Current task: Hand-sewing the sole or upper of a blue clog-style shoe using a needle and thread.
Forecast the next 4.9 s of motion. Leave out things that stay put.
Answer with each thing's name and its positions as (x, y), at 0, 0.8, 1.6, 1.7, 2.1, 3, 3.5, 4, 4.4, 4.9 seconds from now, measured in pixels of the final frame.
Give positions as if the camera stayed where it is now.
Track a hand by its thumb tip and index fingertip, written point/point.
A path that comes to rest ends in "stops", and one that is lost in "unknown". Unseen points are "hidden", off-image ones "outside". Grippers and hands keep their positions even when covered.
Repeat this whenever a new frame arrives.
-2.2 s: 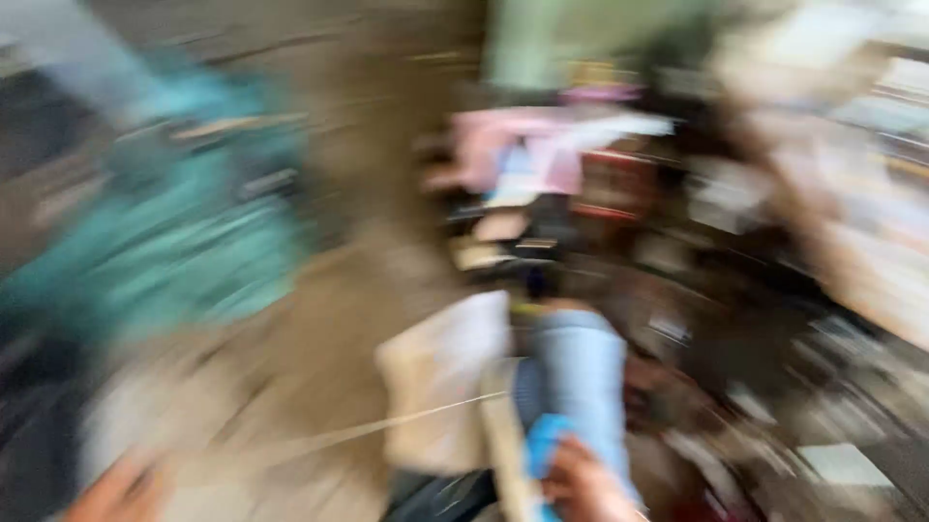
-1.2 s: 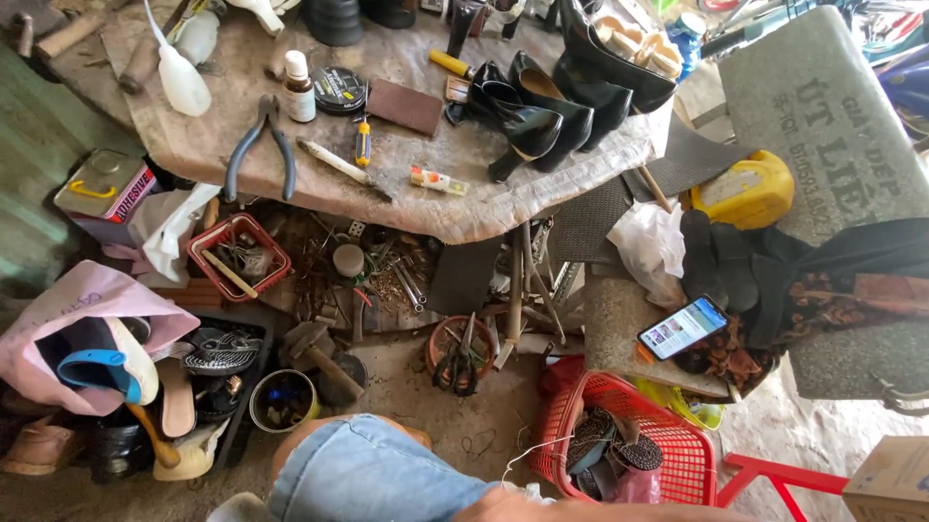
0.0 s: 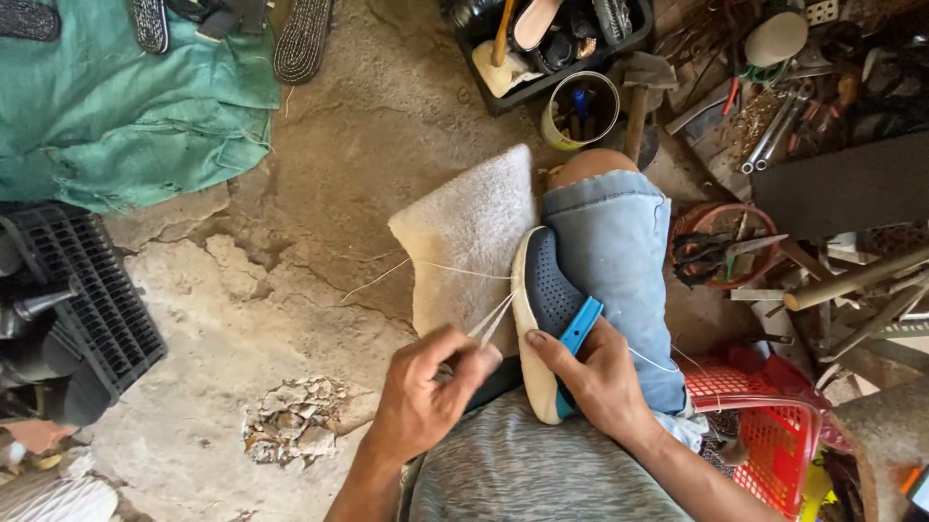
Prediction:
sewing awl with hooked needle: (447, 371) hidden (464, 328) (406, 340) (233, 377) (483, 353) (502, 377) (507, 388) (337, 325) (313, 343)
white sewing thread: (491, 316) (476, 302) (483, 293) (489, 289) (464, 312) (502, 312) (482, 310) (476, 309) (467, 304) (468, 299)
left hand: (490, 354)/(470, 371) (465, 319)/(451, 323) (463, 303)/(478, 265) (494, 281)/(498, 259) (259, 370)/(251, 362) (492, 323)/(497, 305) (497, 343)/(514, 307) (502, 338)/(514, 310) (344, 346)/(330, 308) (314, 373)/(311, 337)
right hand: (535, 334)/(563, 351) (544, 345)/(563, 358) (591, 358)/(610, 376) (587, 359)/(608, 378) (677, 406)/(703, 425) (589, 357)/(616, 389) (666, 383)/(662, 421) (582, 361)/(572, 370) (569, 340)/(570, 340) (594, 347)/(594, 336)

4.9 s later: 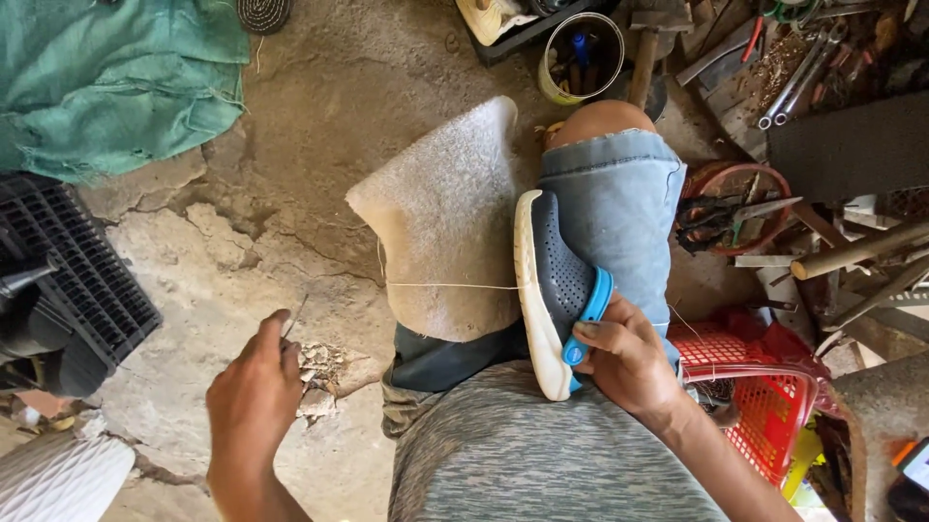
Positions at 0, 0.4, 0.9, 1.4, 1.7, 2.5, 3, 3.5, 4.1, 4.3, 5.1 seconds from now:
navy clog with blue strap and white sole: (557, 293) (539, 284) (537, 282) (535, 280) (536, 277) (530, 293) (529, 292) (534, 293) (535, 289) stops
sewing awl with hooked needle: (290, 322) (461, 298) (473, 289) (478, 279) (462, 296) (462, 293) (462, 291) (467, 291) (480, 280) stops
white sewing thread: (457, 286) (457, 286) (457, 286) (457, 286) (457, 286) (618, 302) (564, 378) (467, 276) hidden hidden (488, 268)
left hand: (292, 353)/(288, 316) (433, 343)/(450, 302) (444, 332)/(468, 286) (451, 322)/(483, 280) (458, 317)/(498, 271) (434, 313)/(456, 276) (427, 310)/(455, 278) (444, 303)/(470, 292) (452, 276)/(456, 302) (463, 271)/(461, 294) (454, 299)/(484, 284)
right hand: (580, 330)/(581, 318) (551, 319)/(575, 321) (552, 311)/(561, 332) (525, 328)/(527, 320) (523, 322)/(537, 336) (745, 317)/(766, 308) (619, 425)/(609, 430) (548, 320)/(538, 319) (542, 311)/(543, 338) (540, 317)/(540, 340) (560, 314)/(557, 313)

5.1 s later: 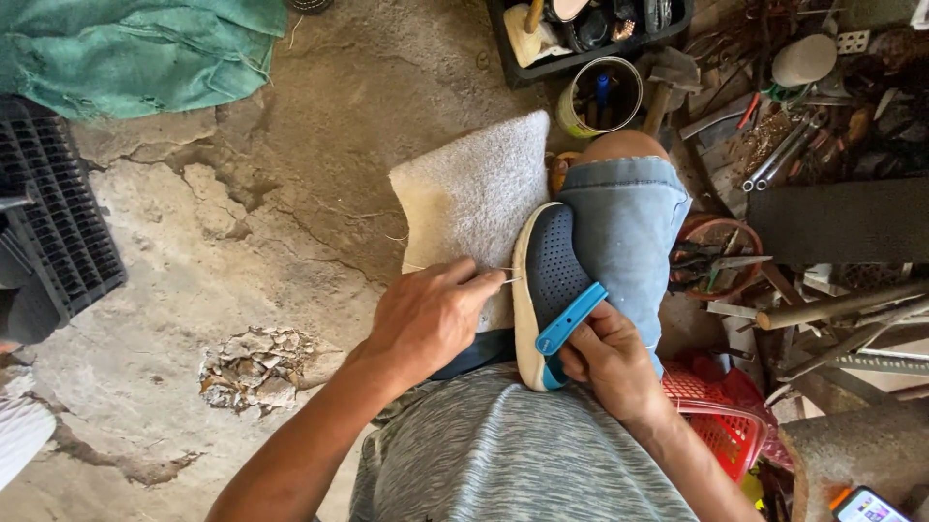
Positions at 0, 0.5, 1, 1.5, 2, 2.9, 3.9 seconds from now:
sewing awl with hooked needle: (504, 281) (500, 281) (462, 292) (423, 304) (416, 314) (402, 339) hidden
white sewing thread: (505, 270) (500, 271) (492, 284) (487, 283) (483, 297) (489, 301) (484, 261)
left hand: (473, 292)/(503, 283) (501, 285)/(480, 286) (525, 323)/(472, 273) (453, 324)/(429, 308) (495, 324)/(477, 354) (446, 327)/(445, 325) (433, 259)/(449, 202)
right hand: (564, 324)/(562, 322) (563, 320)/(555, 321) (578, 341)/(575, 357) (647, 340)/(658, 307) (506, 316)/(500, 263) (599, 373)/(597, 361) (577, 350)/(573, 361)

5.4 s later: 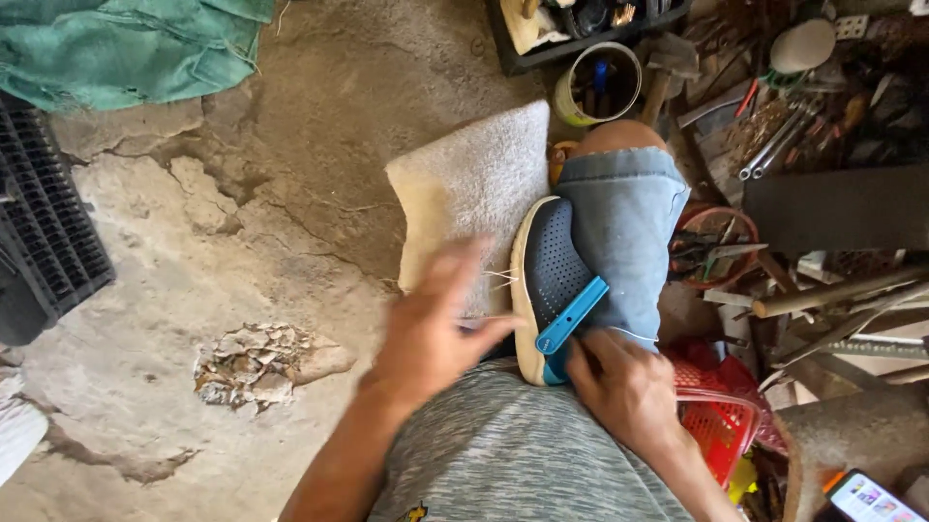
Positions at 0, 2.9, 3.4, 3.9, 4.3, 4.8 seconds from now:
navy clog with blue strap and white sole: (552, 289) hidden hidden hidden (522, 263) (538, 271)
white sewing thread: (498, 278) (479, 233) stops

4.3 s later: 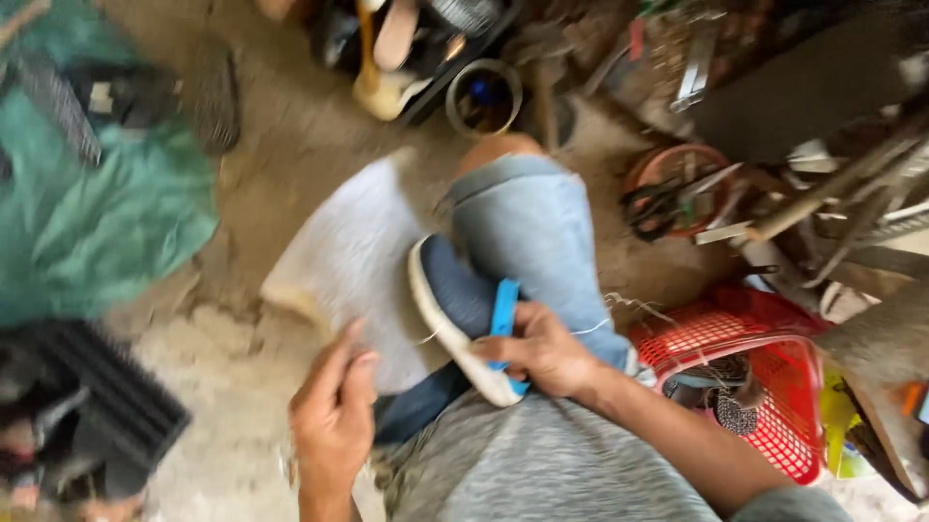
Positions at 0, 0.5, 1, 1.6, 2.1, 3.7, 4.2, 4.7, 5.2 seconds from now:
navy clog with blue strap and white sole: (467, 316) (462, 321) (467, 310) (467, 304) (472, 302) hidden hidden (451, 340) (449, 336)
sewing awl with hooked needle: hidden (419, 354) (428, 338) (431, 331) (411, 323) hidden hidden hidden (417, 333)
white sewing thread: (431, 336) (431, 336) (431, 336) (431, 336) (431, 336) (431, 336) (431, 336) (404, 314) (378, 293)
left hand: (361, 360)/(362, 328) (399, 395)/(411, 356) (409, 384)/(420, 339) (416, 363)/(443, 317) (410, 340)/(438, 312) (444, 279)/(444, 287) (447, 269)/(446, 276) (435, 340)/(439, 333) (399, 350)/(416, 323)

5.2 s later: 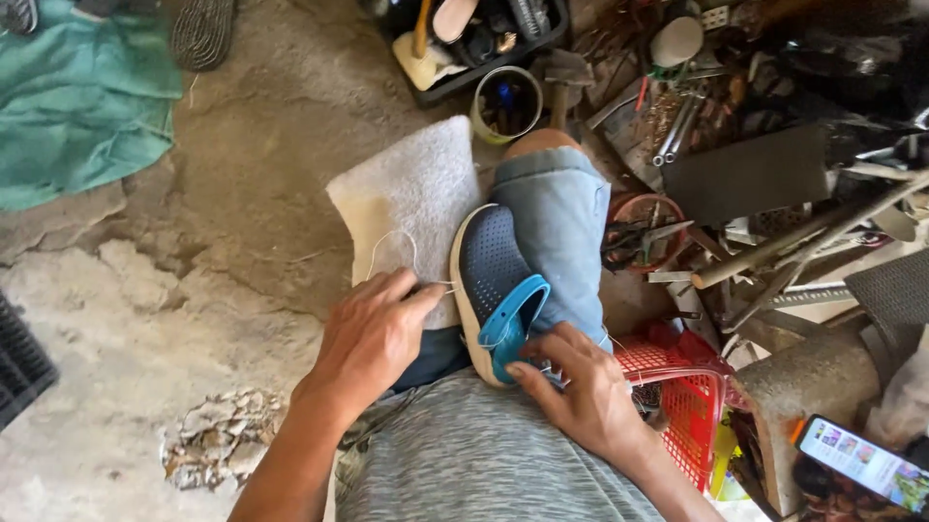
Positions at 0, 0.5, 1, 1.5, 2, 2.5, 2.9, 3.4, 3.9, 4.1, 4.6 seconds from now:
sewing awl with hooked needle: (440, 293) (440, 289) (439, 289) (444, 300) (455, 295) (471, 287) (399, 302) (312, 322) (398, 335) (410, 333) (460, 397)
white sewing thread: (406, 244) (522, 315) (566, 285) (545, 364) (411, 237) (405, 246) (400, 254) (406, 307) (448, 300) (444, 294) (463, 321)
left hand: (417, 307)/(439, 282) (412, 303)/(437, 280) (414, 304)/(436, 287) (425, 313)/(442, 315) (434, 306)/(454, 304) (448, 281)/(458, 307) (465, 301)/(459, 299) (355, 328)/(302, 342) (445, 347)/(401, 351) (446, 334)/(434, 311) (470, 370)/(447, 405)
right hand: (513, 367)/(523, 359) (526, 339)/(513, 338) (673, 323)/(678, 311) (572, 419)/(563, 417) (514, 314)/(507, 332) (504, 321)/(508, 344) (523, 312)/(530, 332) (538, 331)/(522, 318) (651, 357)/(642, 332) (577, 349)/(592, 310) (470, 318)/(456, 262)

